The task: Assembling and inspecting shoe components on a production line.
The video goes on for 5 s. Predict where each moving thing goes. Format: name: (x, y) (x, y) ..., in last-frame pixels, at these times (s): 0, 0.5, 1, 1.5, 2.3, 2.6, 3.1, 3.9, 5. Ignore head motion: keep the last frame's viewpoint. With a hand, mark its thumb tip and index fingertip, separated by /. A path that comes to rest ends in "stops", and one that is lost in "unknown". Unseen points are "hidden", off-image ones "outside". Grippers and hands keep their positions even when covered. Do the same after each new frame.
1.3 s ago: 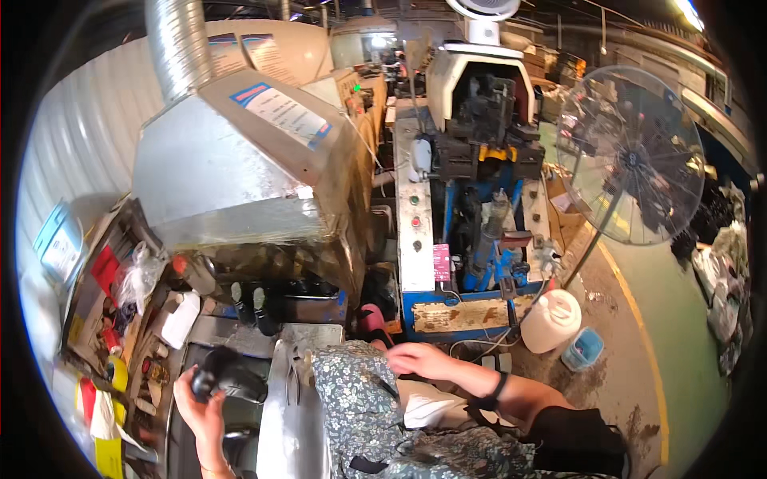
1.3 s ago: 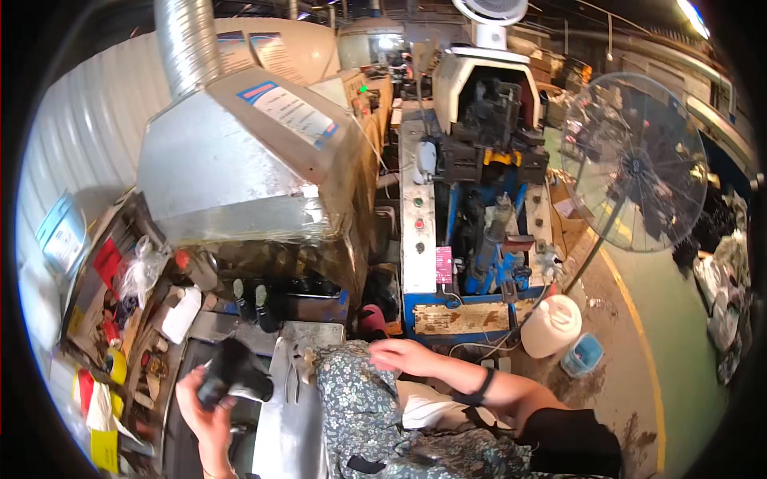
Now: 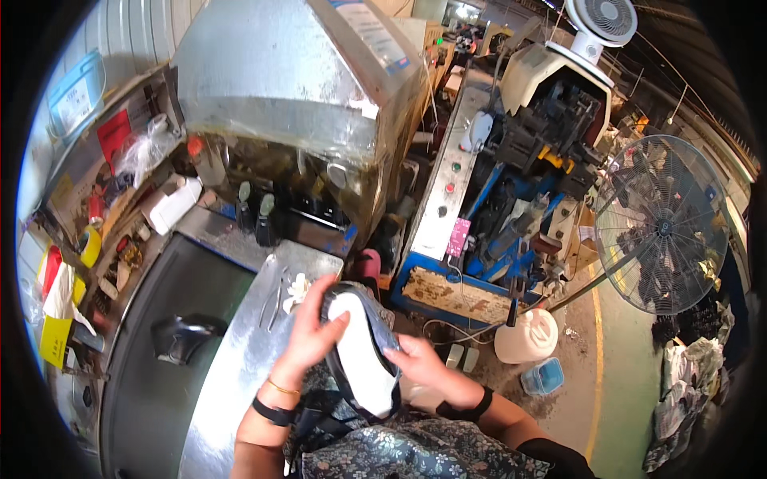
black leather shoe with white insole bottom: (361, 352) (353, 380) (358, 370) (334, 358) (348, 366) (352, 375) (324, 381) (323, 373) hidden
left hand: (347, 319)/(334, 280) (345, 343)/(324, 310) (347, 337)/(326, 302) (306, 337)/(297, 343) (308, 299)/(330, 298) (336, 327)/(341, 312) (320, 326)/(321, 309) (302, 413)/(289, 391) (414, 333)/(430, 323)
right hand: (384, 349)/(378, 344) (370, 346)/(354, 351) (370, 359)/(367, 337) (341, 373)/(358, 331) (366, 350)/(356, 325) (342, 313)/(323, 308) (334, 330)/(320, 308) (314, 319)/(317, 313) (385, 353)/(374, 344)

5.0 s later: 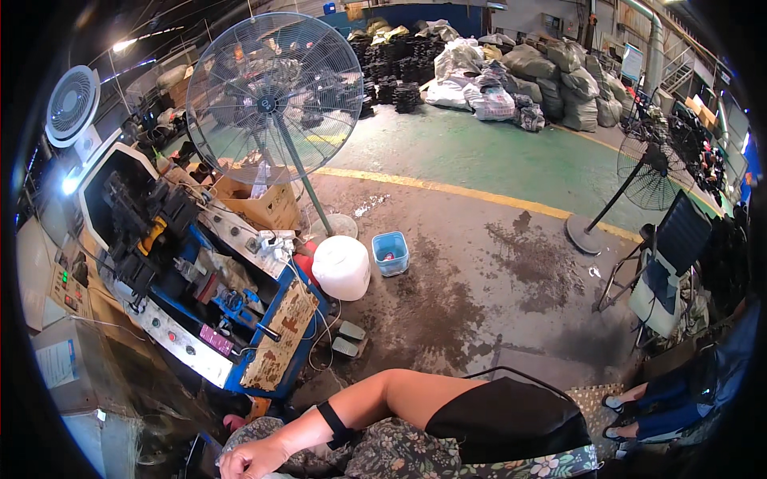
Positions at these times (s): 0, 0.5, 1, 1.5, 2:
black leather shoe with white insole bottom: hidden (330, 433) (265, 421) (207, 462) (207, 462)
left hand: (248, 448)/(245, 429) (278, 438)/(276, 429) outside outside outside
right hand: outside (294, 428)/(285, 428) (247, 391)/(245, 397) (227, 478)/(222, 471) (339, 361)/(335, 354)

